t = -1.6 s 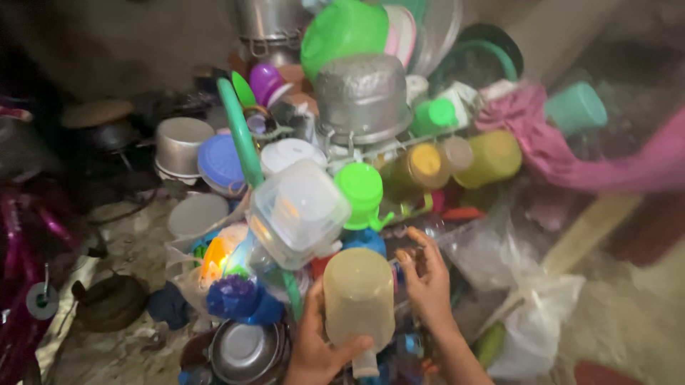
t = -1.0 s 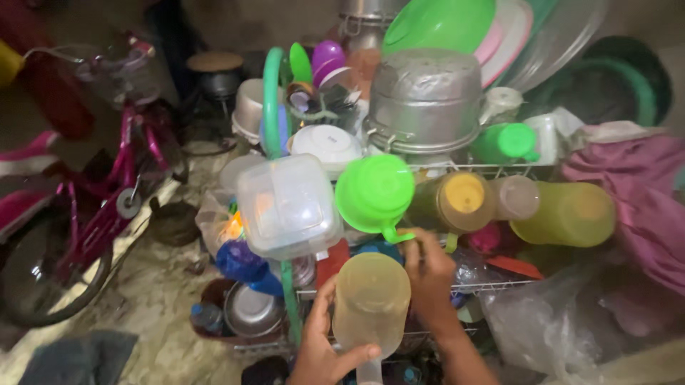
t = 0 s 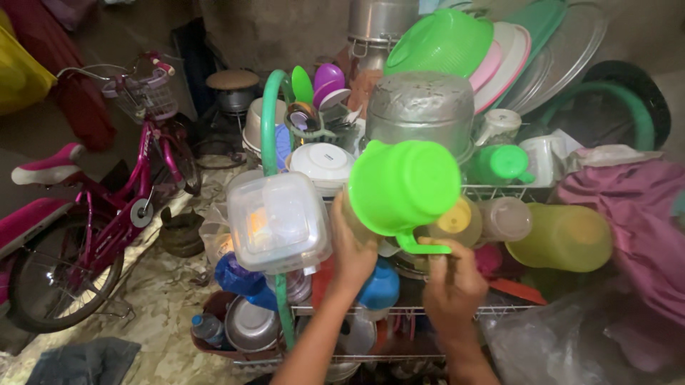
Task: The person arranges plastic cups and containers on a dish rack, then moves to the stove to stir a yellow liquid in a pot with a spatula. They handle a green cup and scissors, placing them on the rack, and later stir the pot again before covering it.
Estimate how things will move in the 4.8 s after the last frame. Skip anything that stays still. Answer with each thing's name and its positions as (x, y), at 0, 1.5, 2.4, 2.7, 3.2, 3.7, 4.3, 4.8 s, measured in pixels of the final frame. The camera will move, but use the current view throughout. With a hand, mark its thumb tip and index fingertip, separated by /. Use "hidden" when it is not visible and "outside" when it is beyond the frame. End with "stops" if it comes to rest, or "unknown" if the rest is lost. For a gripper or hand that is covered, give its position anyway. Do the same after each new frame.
bright green plastic jug: (404, 188) (365, 216) hidden hidden hidden hidden hidden hidden
left hand: (385, 226)/(342, 189) (348, 331)/(317, 289) outside unknown
right hand: (436, 249)/(440, 239) (367, 322)/(384, 272) outside unknown

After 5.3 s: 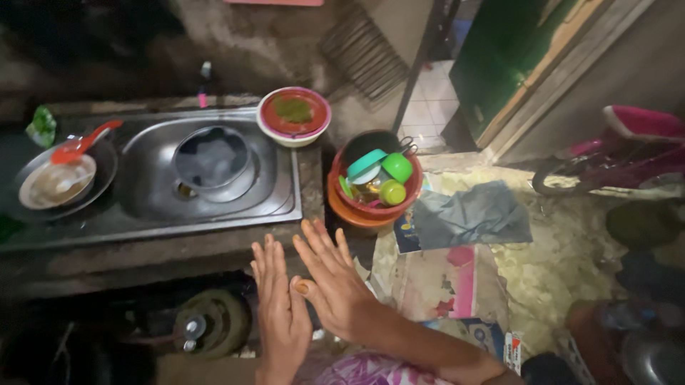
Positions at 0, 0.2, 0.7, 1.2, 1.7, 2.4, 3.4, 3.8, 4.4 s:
green plastic bowl: (397, 167) (397, 167) (397, 167) (397, 167) (397, 167) (397, 167) (400, 163) (403, 164) (406, 153)
black-handled scissors: (408, 147) (408, 147) (408, 147) (408, 147) (408, 147) (408, 147) (407, 142) (409, 145) (432, 107)
left hand: (292, 282)/(275, 244) (343, 252)/(329, 217) (472, 187)/(461, 160) (445, 180)/(445, 167) (426, 167)/(426, 162) (424, 145)/(411, 138) (395, 157)/(393, 158) (397, 159)/(399, 158) (393, 143)/(394, 141)
right hand: (301, 284)/(297, 238) (352, 252)/(349, 211) (483, 188)/(483, 153) (450, 178)/(446, 166) (431, 156)/(430, 163) (424, 144)/(421, 133) (410, 141)/(414, 126) (412, 138)/(413, 139) (434, 100)/(435, 101)

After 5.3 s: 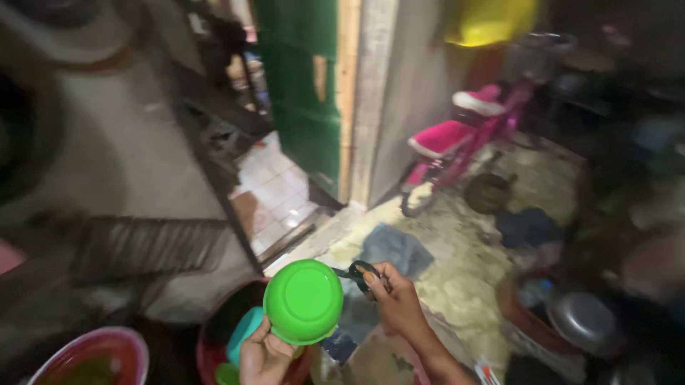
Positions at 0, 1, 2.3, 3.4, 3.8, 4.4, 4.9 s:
green plastic bowl: (304, 302) outside outside outside outside outside outside
black-handled scissors: (361, 275) outside outside outside outside outside outside
left hand: (265, 315)/(281, 302) outside outside outside outside outside outside
right hand: (367, 276)/(363, 275) outside outside outside outside outside outside

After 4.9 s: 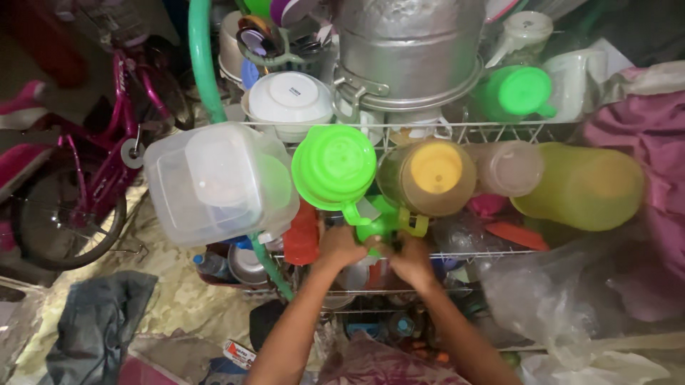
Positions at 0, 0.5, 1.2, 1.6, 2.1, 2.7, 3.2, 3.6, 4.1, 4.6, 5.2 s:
black-handled scissors: (394, 245) (382, 261) (321, 262) (313, 267) (370, 262) (409, 258) (400, 248) (390, 259) (383, 293) (302, 382) outside
small red plastic mug: (301, 234) (301, 234) (300, 230) (306, 222) (384, 225) (439, 223) (422, 228) (419, 231) (419, 238) (419, 238) hidden
left hand: (378, 241)/(362, 222) (369, 280)/(368, 236) (334, 283)/(303, 236) (327, 284)/(294, 238) (386, 279)/(360, 230) (415, 276)/(398, 226) (406, 271)/(385, 225) (400, 278)/(377, 230) (403, 305)/(358, 265) outside outside
right hand: (378, 245)/(391, 243) (375, 267)/(375, 257) (337, 228)/(334, 227) (320, 244)/(326, 239) (406, 239)/(404, 229) (458, 238)/(460, 239) (445, 238)/(441, 229) (427, 249)/(436, 236) (404, 321)/(385, 279) (324, 360)/(311, 359) outside

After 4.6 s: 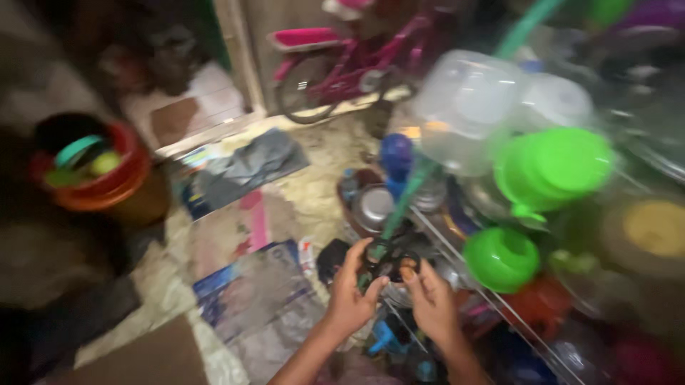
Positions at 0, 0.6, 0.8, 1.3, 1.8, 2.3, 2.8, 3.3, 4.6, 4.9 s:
black-handled scissors: (390, 263) (184, 266) (91, 276) outside outside outside outside outside hidden hidden
left hand: (386, 278)/(370, 239) (144, 271)/(152, 253) (39, 292)/(45, 270) outside outside outside outside outside unknown
right hand: (408, 272)/(399, 264) (228, 254)/(221, 248) (148, 258)/(141, 255) outside outside outside outside outside outside unknown

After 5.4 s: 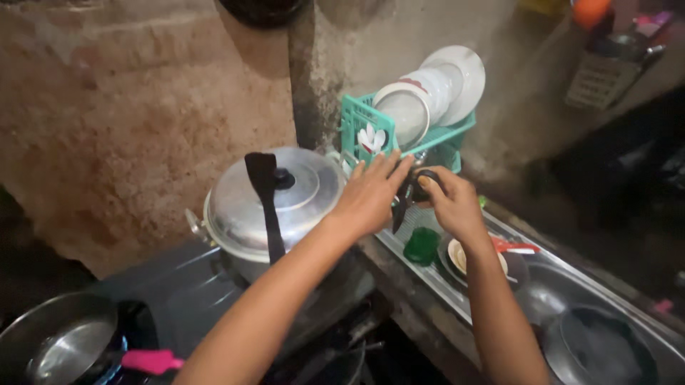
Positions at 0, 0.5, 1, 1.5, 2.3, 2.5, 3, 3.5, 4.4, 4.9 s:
black-handled scissors: (410, 192) (401, 118) (386, 120) (379, 129) (371, 132) (371, 132) (371, 132) (371, 132) (371, 132) hidden
black spatula: (268, 205) (268, 205) (268, 205) (268, 205) (268, 205) (273, 219) (278, 217) (319, 202) (373, 191) (396, 178)
metal pot lid with black knob: (280, 198) (280, 198) (280, 198) (280, 198) (280, 198) (280, 198) (280, 198) (280, 198) (284, 199) (287, 167)
left hand: (384, 203)/(408, 155) (378, 133)/(393, 93) (367, 144)/(374, 110) (371, 150)/(375, 123) (285, 248)/(260, 240) (291, 274)/(269, 249) (298, 274)/(274, 249) (268, 223)/(257, 220) (283, 178)/(289, 171) (263, 152)/(260, 143)
right hand: (423, 180)/(416, 175) (404, 112)/(401, 106) (390, 116)/(389, 114) (380, 131)/(383, 126) (312, 254)/(309, 255) (300, 264)/(296, 262) (291, 261)/(290, 240) (322, 240)/(314, 223) (387, 229)/(383, 215) (399, 218)/(397, 203)

